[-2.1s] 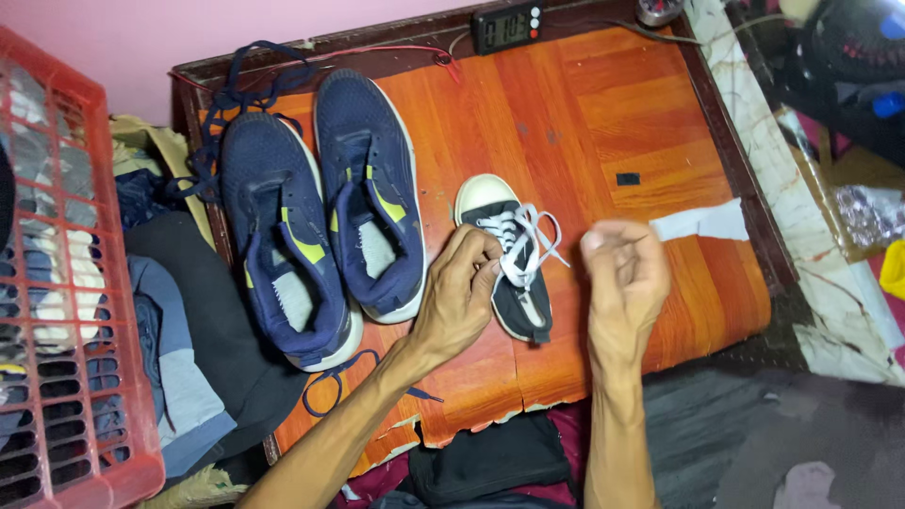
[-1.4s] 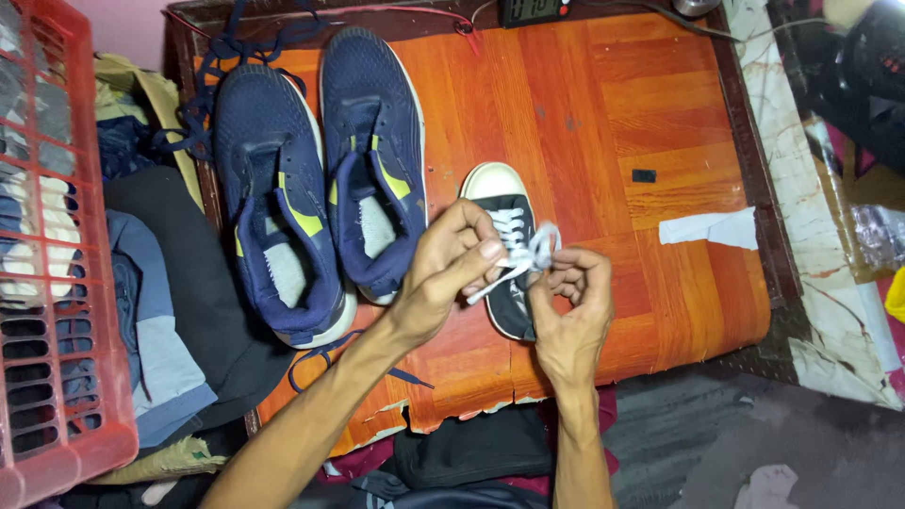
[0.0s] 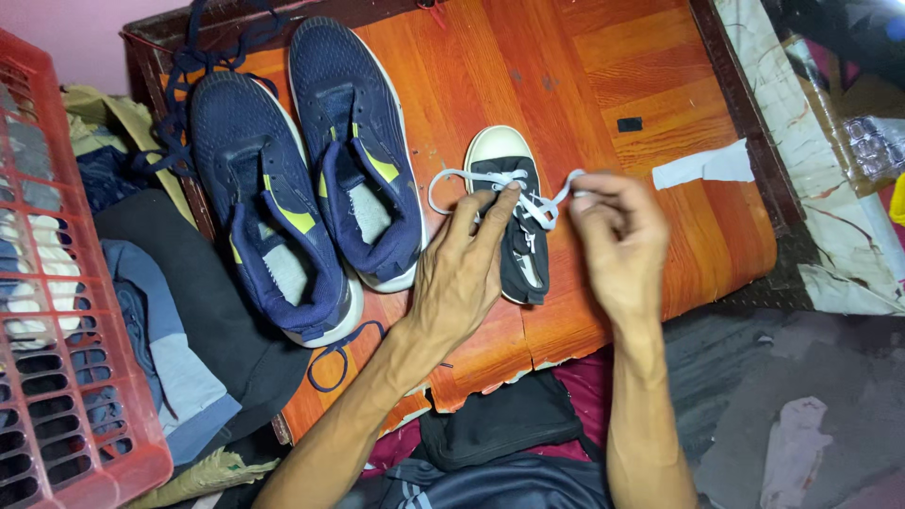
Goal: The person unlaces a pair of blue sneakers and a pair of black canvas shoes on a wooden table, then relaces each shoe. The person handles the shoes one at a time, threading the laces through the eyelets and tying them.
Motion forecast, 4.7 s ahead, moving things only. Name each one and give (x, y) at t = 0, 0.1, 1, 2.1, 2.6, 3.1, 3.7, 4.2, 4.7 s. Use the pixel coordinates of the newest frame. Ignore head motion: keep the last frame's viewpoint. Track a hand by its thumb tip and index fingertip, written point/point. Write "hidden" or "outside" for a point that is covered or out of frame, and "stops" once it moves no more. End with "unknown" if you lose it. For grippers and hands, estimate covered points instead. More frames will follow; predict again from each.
white shoelace: (518, 194) (513, 191) (509, 197) (504, 206) (511, 201) (510, 199) (512, 195) (503, 199) (497, 194)
left hand: (492, 237)/(513, 185) (485, 239)/(509, 187) (492, 223)/(505, 198) (478, 237)/(487, 231) (490, 209)/(486, 213) (507, 233)/(512, 204) (490, 221)/(476, 174) (503, 238)/(498, 233) (507, 240)/(503, 220)
right hand: (575, 199)/(580, 180) (538, 221)/(544, 198) (510, 239)/(523, 201) (533, 225)/(542, 221) (533, 226)/(547, 228) (530, 230)/(545, 234) (532, 230)/(544, 233) (542, 233)/(540, 203) (521, 218)/(522, 199)

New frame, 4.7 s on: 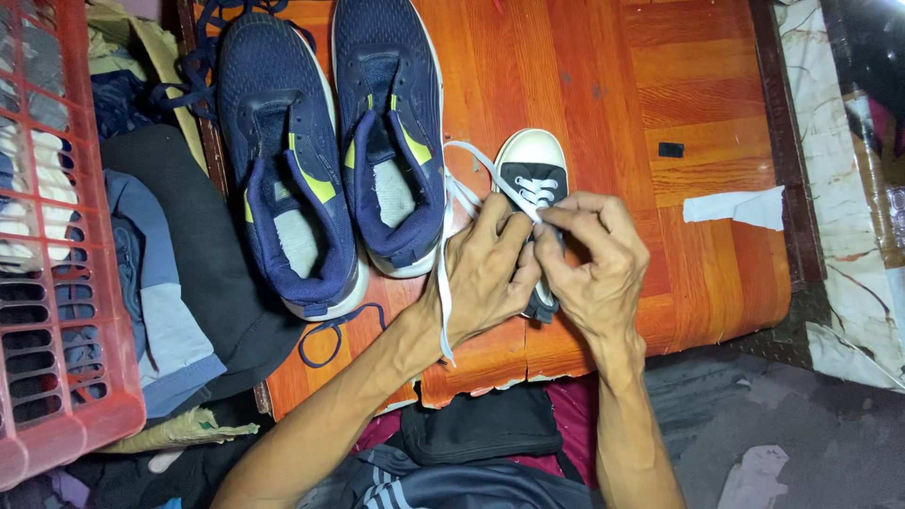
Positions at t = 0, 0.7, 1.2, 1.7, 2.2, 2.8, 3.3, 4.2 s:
small black canvas shoe: (532, 223) (532, 222) (537, 223) (539, 223) (560, 179) (553, 87) (552, 86) (537, 87)
white shoelace: (527, 199) (532, 203) (539, 203) (545, 211) (586, 151) (562, 53) (547, 58) (539, 58)
left hand: (528, 249)/(528, 228) (523, 237)/(517, 232) (525, 236)/(520, 227) (526, 233)/(520, 228) (558, 167)/(546, 159) (554, 104)/(538, 99) (541, 102)/(530, 102) (520, 84)/(521, 72)
right hand: (546, 229)/(551, 210) (543, 238)/(551, 212) (538, 231)/(554, 214) (620, 237)/(620, 236) (696, 108)/(690, 93) outside (572, 108)/(567, 57) (569, 88)/(557, 72)

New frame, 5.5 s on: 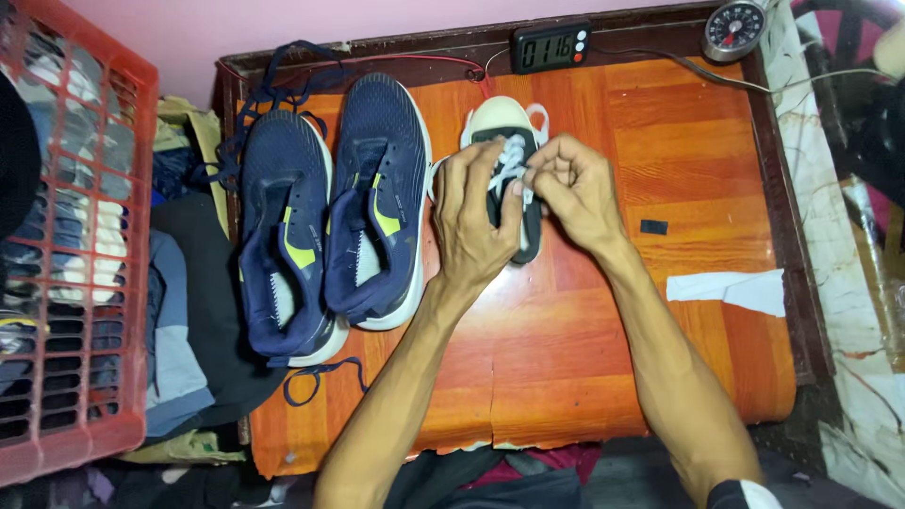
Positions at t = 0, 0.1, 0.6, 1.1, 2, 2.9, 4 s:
small black canvas shoe: (509, 181) (504, 188) (506, 190) (502, 191) (507, 196) (509, 193) (509, 202)
left hand: (509, 187)/(496, 149) (502, 184)/(496, 161) (493, 185)/(478, 156) (471, 176)/(449, 149) (462, 171)/(467, 174) (500, 198)/(487, 197) (498, 193)/(491, 196)
right hand: (534, 175)/(535, 171) (529, 184)/(531, 176) (531, 186)/(533, 172) (534, 186)/(534, 168) (537, 194)/(527, 169) (520, 197)/(524, 183) (525, 189)/(527, 175)

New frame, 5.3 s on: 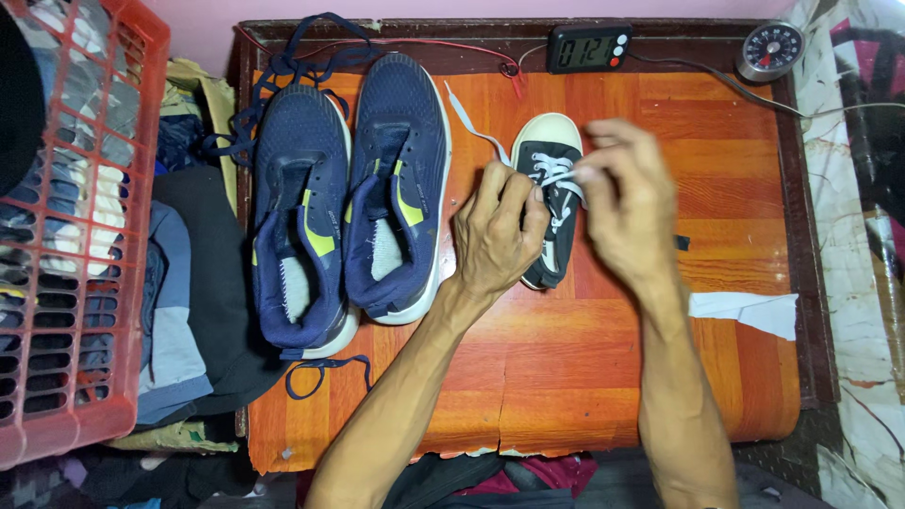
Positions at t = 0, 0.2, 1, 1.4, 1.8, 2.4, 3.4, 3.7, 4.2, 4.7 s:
left hand: (535, 190)/(529, 192) (540, 191)/(531, 193) (524, 206)/(552, 161) (532, 212)/(559, 182) (517, 188)/(522, 173) (497, 166)/(491, 150) (520, 180)/(524, 173) (525, 180)/(515, 174) (534, 195)/(522, 193) (543, 199)/(531, 197)
right hand: (580, 168)/(585, 168) (696, 127)/(694, 132) (578, 209)/(577, 176) (591, 215)/(598, 189) (587, 214)/(590, 189) (585, 213)/(590, 189) (588, 211)/(592, 190) (588, 207)/(588, 184) (545, 206)/(549, 180) (592, 187)/(598, 168)

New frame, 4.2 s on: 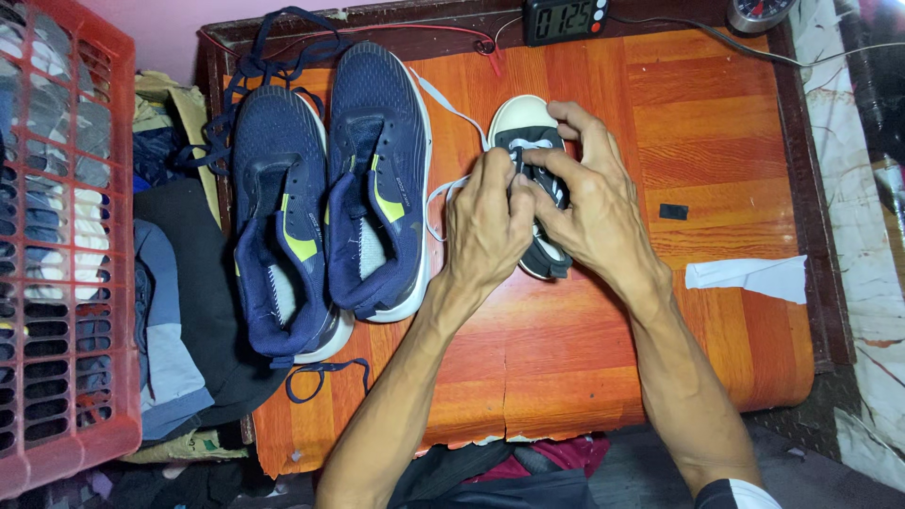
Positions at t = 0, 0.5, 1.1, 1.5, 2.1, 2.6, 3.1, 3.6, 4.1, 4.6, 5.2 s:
white shoelace: (526, 151) (541, 157) (555, 157) (558, 154) (544, 156) (548, 158) (531, 158) (536, 164) stops
left hand: (518, 177)/(506, 176) (527, 181)/(515, 180) (536, 180)/(523, 175) (535, 178)/(523, 171) (527, 175)/(517, 169) (521, 191)/(541, 143) (492, 150)/(490, 147) (514, 159)/(513, 151) (488, 150)/(487, 147) (531, 178)/(525, 169) (528, 172)/(524, 164)
right hand: (531, 187)/(532, 161) (579, 164)/(583, 143) (631, 120)/(636, 114) (692, 90)/(696, 93) (547, 170)/(551, 156) (600, 145)/(613, 132) (582, 187)/(590, 181) (575, 202)/(584, 199) (570, 208)/(585, 203) (568, 210)/(584, 203) (563, 211)/(577, 205)

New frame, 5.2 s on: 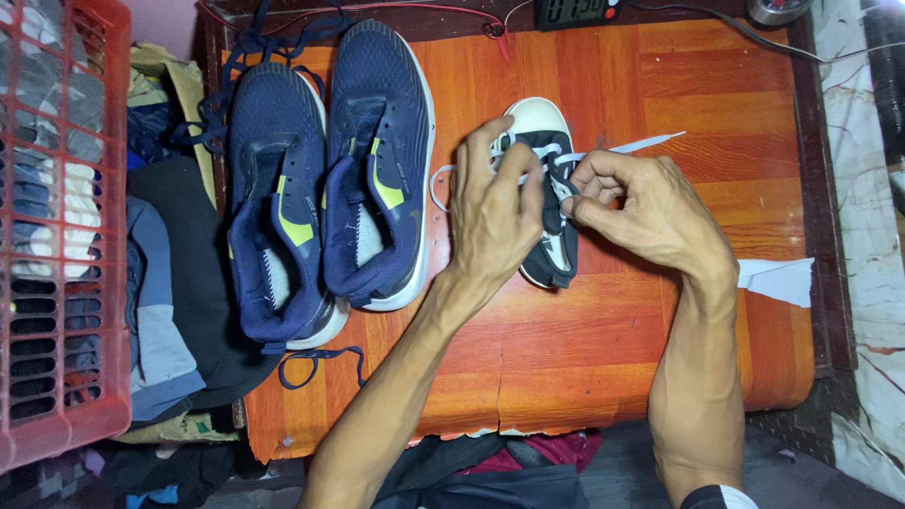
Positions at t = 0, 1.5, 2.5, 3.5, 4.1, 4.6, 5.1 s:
small black canvas shoe: (542, 192) (660, 314) (659, 308) (667, 322) (610, 212) (567, 192) (573, 208)
white shoelace: (546, 157) (711, 294) (683, 246) (671, 258) (637, 183) (600, 164) (563, 166)
left hand: (534, 165)/(530, 156) (660, 243)/(662, 243) (625, 230)/(626, 224) (655, 315)/(627, 300) (604, 198)/(600, 190) (547, 204)/(531, 205) (546, 208)/(547, 182)
right hand: (568, 205)/(583, 199) (706, 330)/(690, 340) (678, 322)/(666, 327) (699, 304)/(715, 285) (689, 286)/(671, 276) (711, 214)/(705, 222) (582, 183)/(591, 159)

